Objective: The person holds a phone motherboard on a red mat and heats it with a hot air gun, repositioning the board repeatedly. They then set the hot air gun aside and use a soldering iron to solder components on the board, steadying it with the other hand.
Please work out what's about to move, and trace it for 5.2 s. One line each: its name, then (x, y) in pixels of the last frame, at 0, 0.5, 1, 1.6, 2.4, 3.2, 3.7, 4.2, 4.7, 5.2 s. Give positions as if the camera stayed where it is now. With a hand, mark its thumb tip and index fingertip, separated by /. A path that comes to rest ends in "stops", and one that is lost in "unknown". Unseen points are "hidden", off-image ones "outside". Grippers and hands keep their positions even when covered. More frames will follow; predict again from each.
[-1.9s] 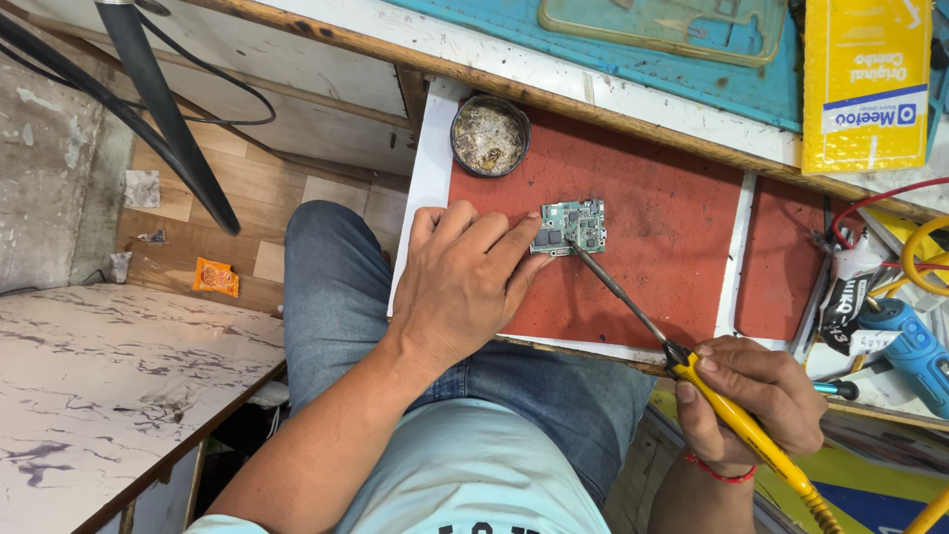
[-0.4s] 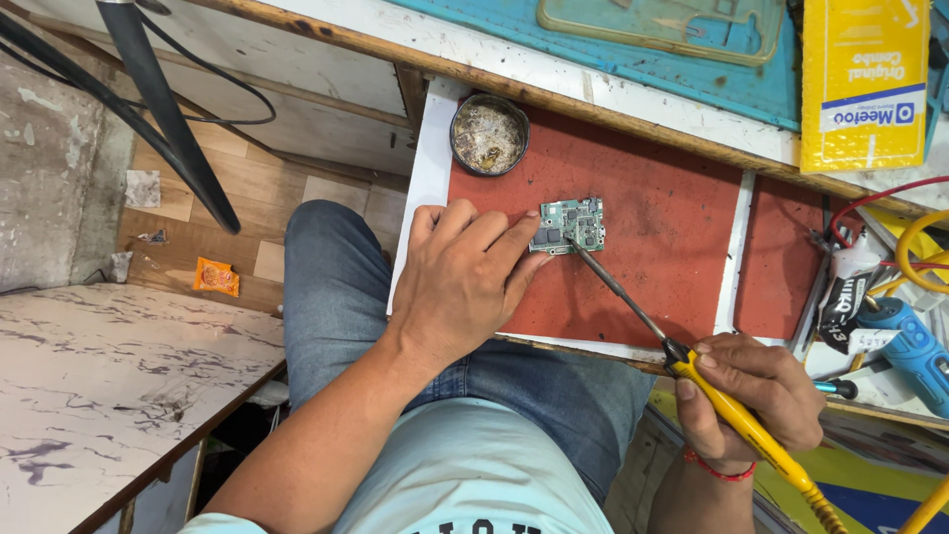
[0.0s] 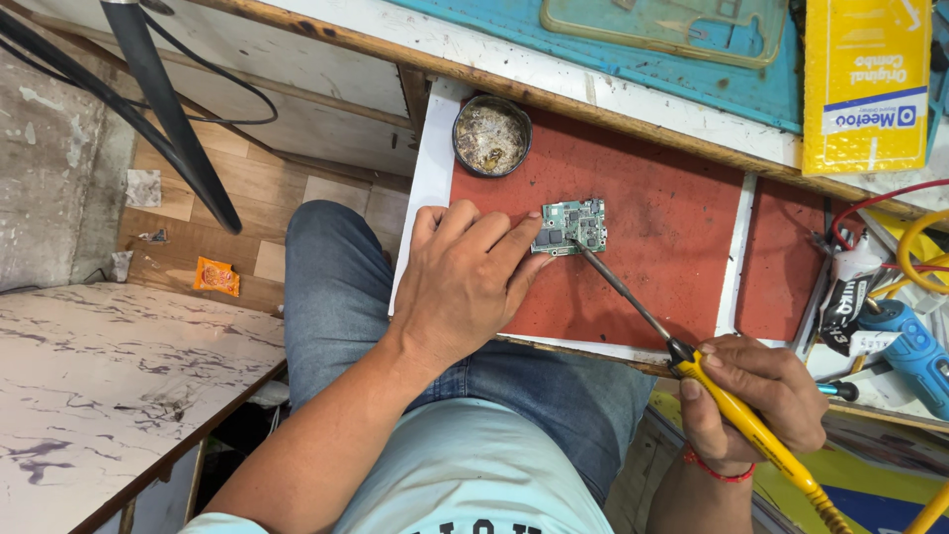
right hand: (695, 378)/(715, 360) (689, 375)/(711, 357) (689, 375)/(712, 359) (692, 373)/(712, 357) (689, 368)/(705, 352) (682, 355)/(697, 346) (684, 355)/(701, 351) stops

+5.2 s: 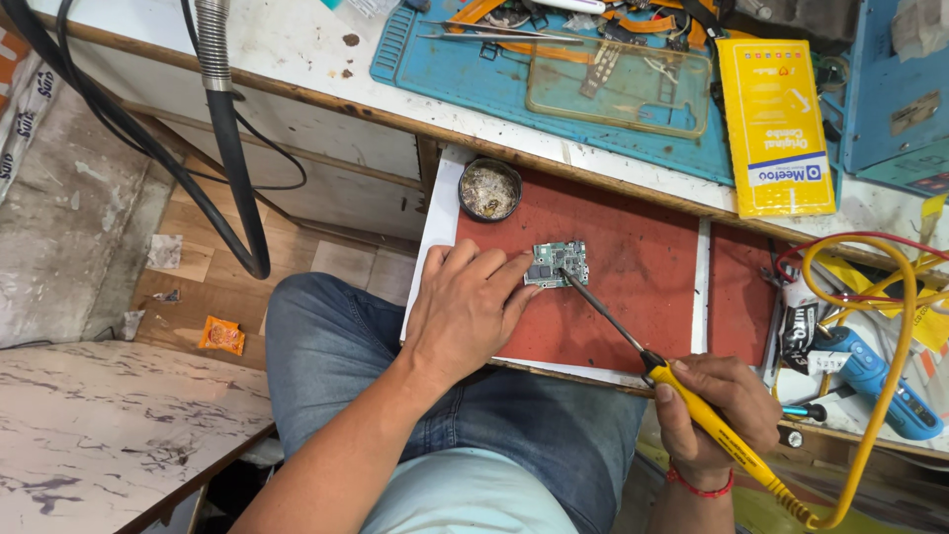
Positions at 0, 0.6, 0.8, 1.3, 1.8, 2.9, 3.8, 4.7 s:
green phone motherboard: (558, 264) (557, 264) (557, 264) (546, 278) (541, 271) stops
yellow soldering iron: (679, 390) (699, 398) (712, 394) (727, 394) (683, 348) (672, 339) (662, 403) (663, 405)
left hand: (534, 295)/(531, 257) (538, 296)/(532, 260) (532, 294)/(524, 264) (541, 318)/(520, 266) (536, 309)/(516, 261) (532, 302)/(517, 265) stops
right hand: (666, 375)/(682, 370) (682, 384)/(698, 373) (702, 388)/(711, 375) (722, 393)/(731, 378) (666, 338)/(684, 333) (654, 325)/(676, 314) (651, 391)/(669, 383) (654, 393)/(672, 386)

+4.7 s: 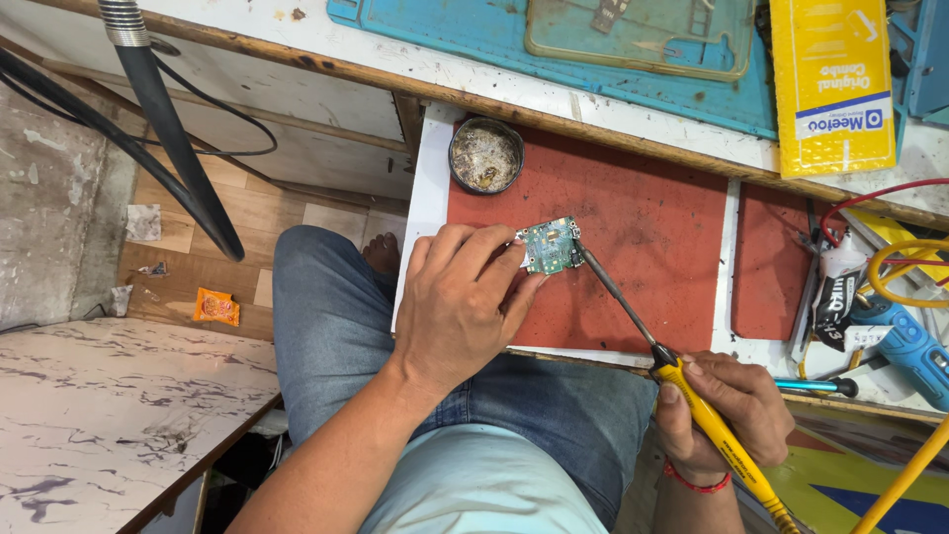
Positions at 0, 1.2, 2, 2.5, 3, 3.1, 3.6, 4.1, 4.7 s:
left hand: (540, 284)/(522, 251) (539, 284)/(524, 251) (539, 283)/(521, 250) (539, 282)/(524, 250) (540, 284)/(523, 251) (540, 282)/(523, 250) (540, 283)/(525, 252) (550, 301)/(530, 278) (557, 301)/(549, 262)

